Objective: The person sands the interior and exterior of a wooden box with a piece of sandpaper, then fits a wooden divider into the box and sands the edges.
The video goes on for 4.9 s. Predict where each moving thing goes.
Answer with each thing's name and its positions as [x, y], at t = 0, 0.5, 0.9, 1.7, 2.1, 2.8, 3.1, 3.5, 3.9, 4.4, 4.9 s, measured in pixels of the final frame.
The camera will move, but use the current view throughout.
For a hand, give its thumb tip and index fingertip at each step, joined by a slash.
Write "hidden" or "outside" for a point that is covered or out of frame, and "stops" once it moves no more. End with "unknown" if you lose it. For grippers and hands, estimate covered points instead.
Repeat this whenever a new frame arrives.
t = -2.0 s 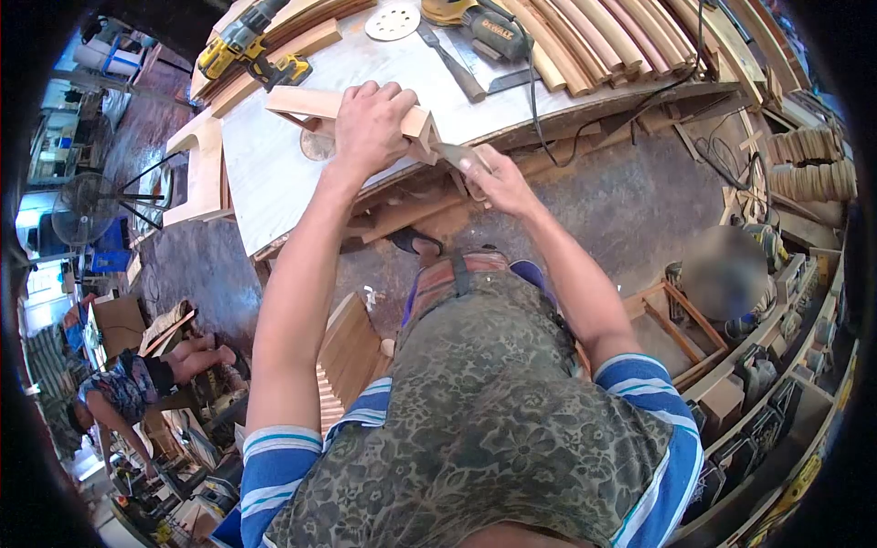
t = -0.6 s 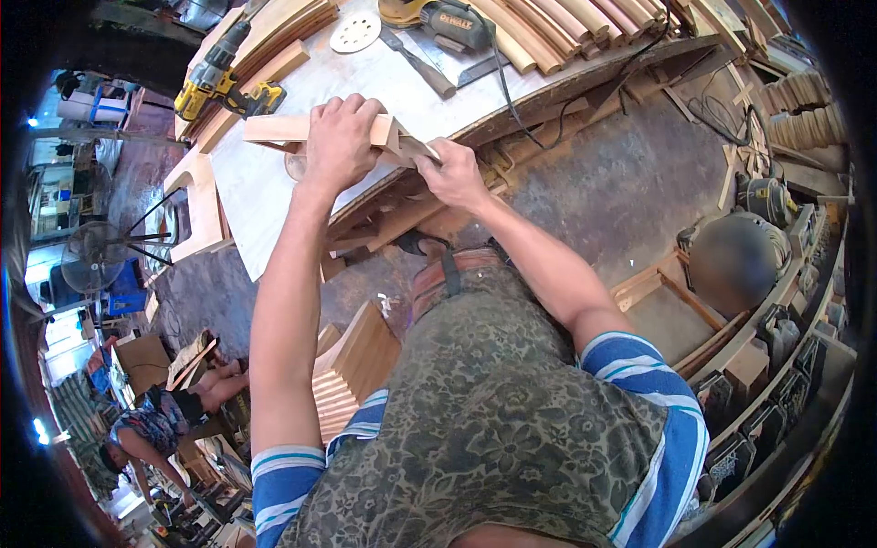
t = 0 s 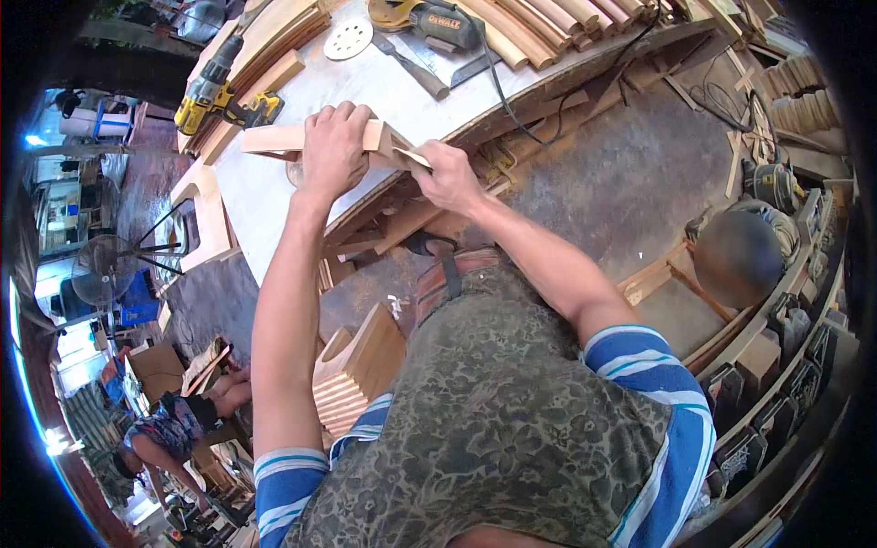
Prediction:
folded sandpaper disc: [414, 159] [420, 155] [411, 154] [406, 149] [414, 149] [399, 144] [407, 152] [411, 158] [408, 156] [406, 153] [399, 146]
right hand: [414, 163]/[409, 156] [424, 154]/[420, 147] [415, 158]/[412, 153] [413, 159]/[415, 153] [421, 156]/[426, 152] [408, 153]/[414, 152] [414, 161]/[406, 155] [419, 169]/[399, 150] [420, 166]/[392, 146] [418, 160]/[403, 147] [410, 159]/[394, 158]

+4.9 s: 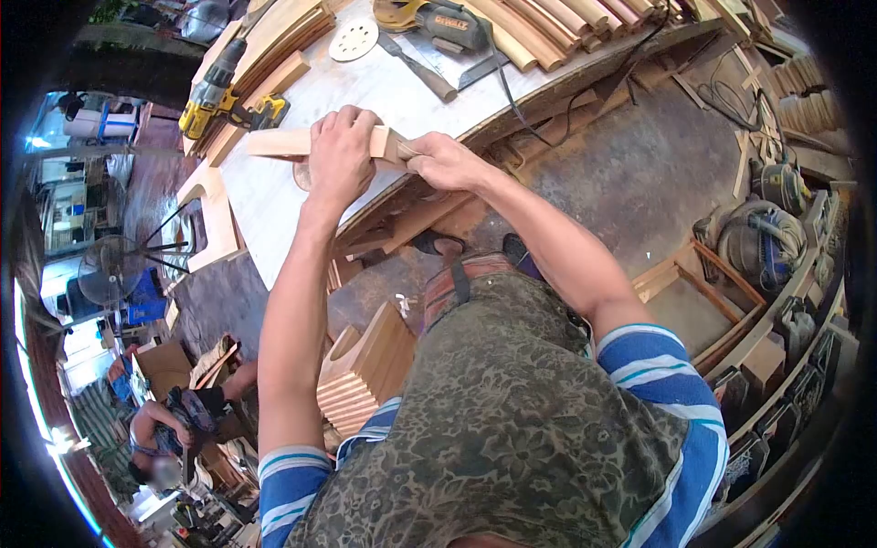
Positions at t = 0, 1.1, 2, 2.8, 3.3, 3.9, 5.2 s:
shallow wooden box: [323, 145] [324, 148] [330, 148] [321, 155] [331, 151] [354, 154] [335, 173]
folded sandpaper disc: [407, 151] [415, 163] [413, 160] [417, 145] [513, 165] [483, 180] [435, 177]
left hand: [360, 148]/[374, 126] [399, 172]/[382, 125] [403, 170]/[376, 120] [404, 165]/[374, 123] [402, 167]/[380, 117] [396, 172]/[378, 135] [399, 184]/[376, 152]
right hand: [418, 164]/[402, 163] [429, 170]/[401, 160] [435, 178]/[406, 155] [413, 155]/[407, 158] [528, 167]/[534, 141] [494, 211]/[495, 168] [437, 182]/[427, 161]

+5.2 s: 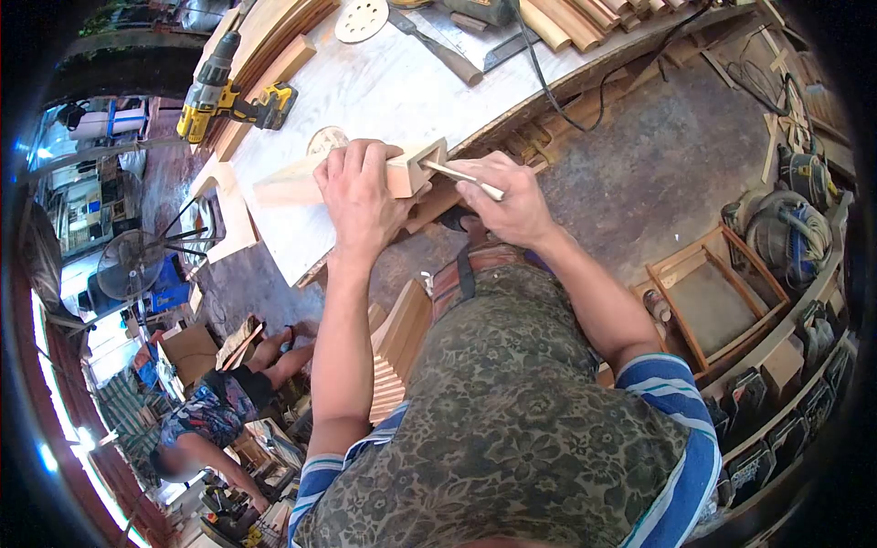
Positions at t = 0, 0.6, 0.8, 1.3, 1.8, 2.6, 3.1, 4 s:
folded sandpaper disc: [463, 178] [447, 187] [448, 185] [448, 184] [446, 176] [438, 177] [435, 171] [432, 169]
left hand: [423, 186]/[394, 153] [406, 185]/[396, 162] [403, 188]/[394, 165] [400, 191]/[392, 166] [402, 192]/[395, 162] [405, 187]/[393, 155] stops
right hand: [465, 184]/[453, 160] [442, 197]/[421, 173] [437, 195]/[426, 173] [436, 186]/[429, 170] [432, 181]/[430, 170] [439, 184]/[424, 167] [436, 185]/[427, 173] [436, 180]/[433, 170]

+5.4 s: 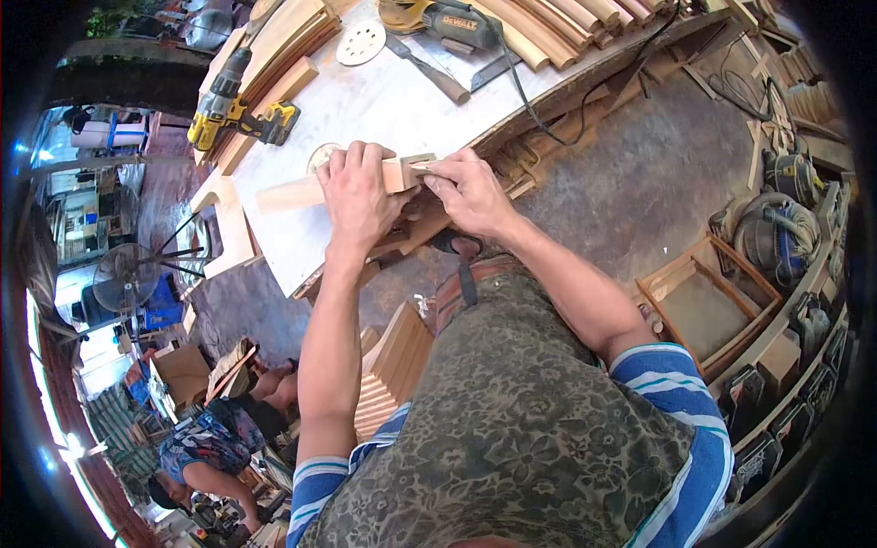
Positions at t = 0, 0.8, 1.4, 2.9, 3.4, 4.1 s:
shallow wooden box: [347, 184] [341, 184] [344, 182] [355, 202] [301, 253] [246, 194]
folded sandpaper disc: [423, 169] [421, 171] [425, 171] [607, 232] [610, 211] [552, 188]
left hand: [410, 188]/[386, 156] [405, 182]/[385, 157] [408, 183]/[385, 155] [365, 224]/[320, 209] [343, 296]/[279, 301] [283, 237]/[234, 223]
right hand: [431, 180]/[422, 169] [426, 179]/[412, 166] [437, 183]/[421, 173] [624, 221]/[619, 210] [627, 196]/[621, 186] [570, 168]/[561, 161]

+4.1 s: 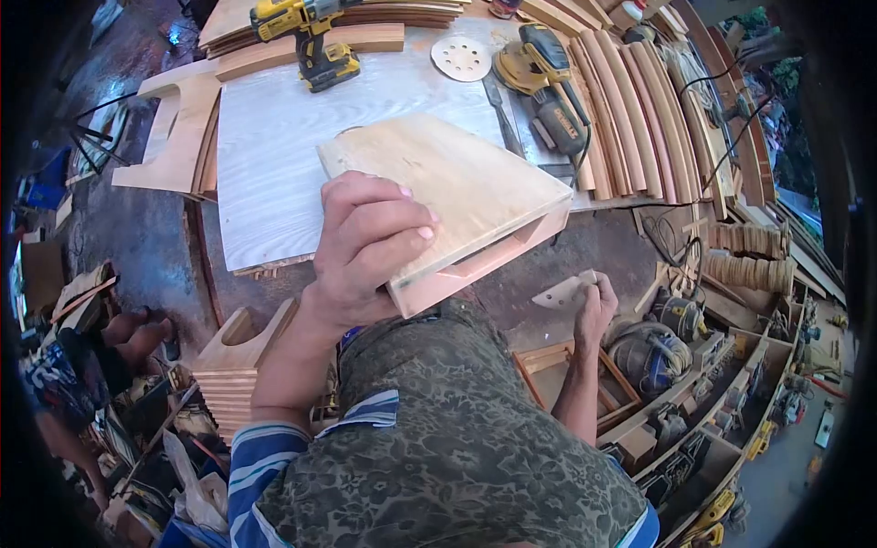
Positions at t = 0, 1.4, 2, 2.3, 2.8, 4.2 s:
shallow wooden box: [445, 199] [461, 171] [461, 152] [455, 153] [453, 152] [442, 163]
folded sandpaper disc: [565, 292] [503, 223] [498, 222] [506, 227] [496, 232] [512, 221]
left hand: [460, 278]/[431, 233] [493, 217]/[511, 203] [494, 221]/[518, 193] [497, 222]/[519, 192] [488, 229]/[513, 198] [358, 129]/[349, 108]
right hand: [586, 286]/[580, 277] [501, 236]/[499, 221] [505, 233]/[492, 217] [508, 235]/[490, 224] [501, 240]/[493, 233] [508, 224]/[502, 212]

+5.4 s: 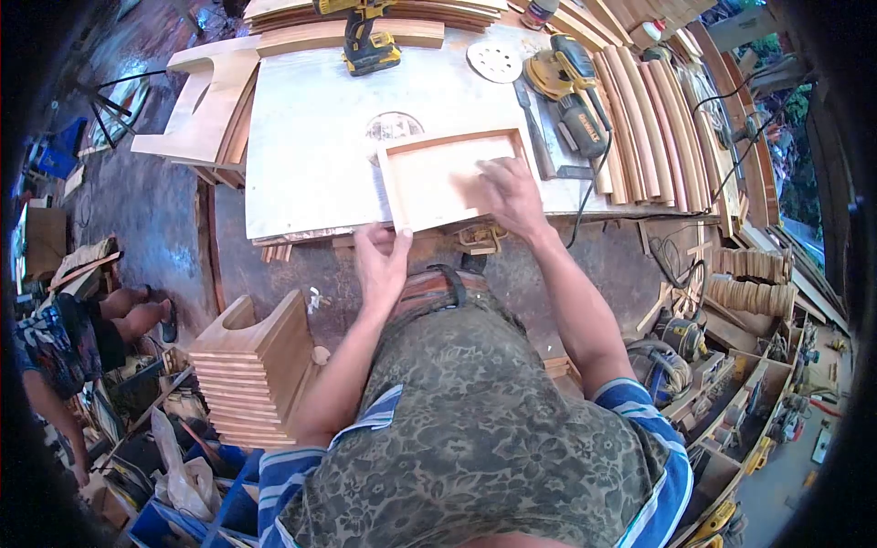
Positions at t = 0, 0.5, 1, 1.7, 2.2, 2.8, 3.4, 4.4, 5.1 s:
shallow wooden box: [449, 177] [438, 184] [446, 171] [467, 133] [469, 138] stops
folded sandpaper disc: [473, 188] [510, 189] [553, 211] [567, 204] [462, 158] [448, 175] [451, 178] [504, 161] [485, 157]
left hand: [408, 231]/[375, 223] [446, 212]/[446, 222] [443, 174]/[395, 166] [468, 129]/[431, 116] [491, 129]/[474, 104] [502, 135]/[481, 109] [503, 144]/[480, 112] [496, 140]/[480, 114] [496, 138]/[485, 110]
right hand: [486, 183]/[479, 167] [514, 193]/[512, 189] [554, 208]/[547, 203] [566, 212]/[565, 199] [473, 174]/[460, 154] [464, 192]/[455, 171] [458, 200]/[447, 177] [524, 155]/[529, 131] [497, 133]/[503, 126]

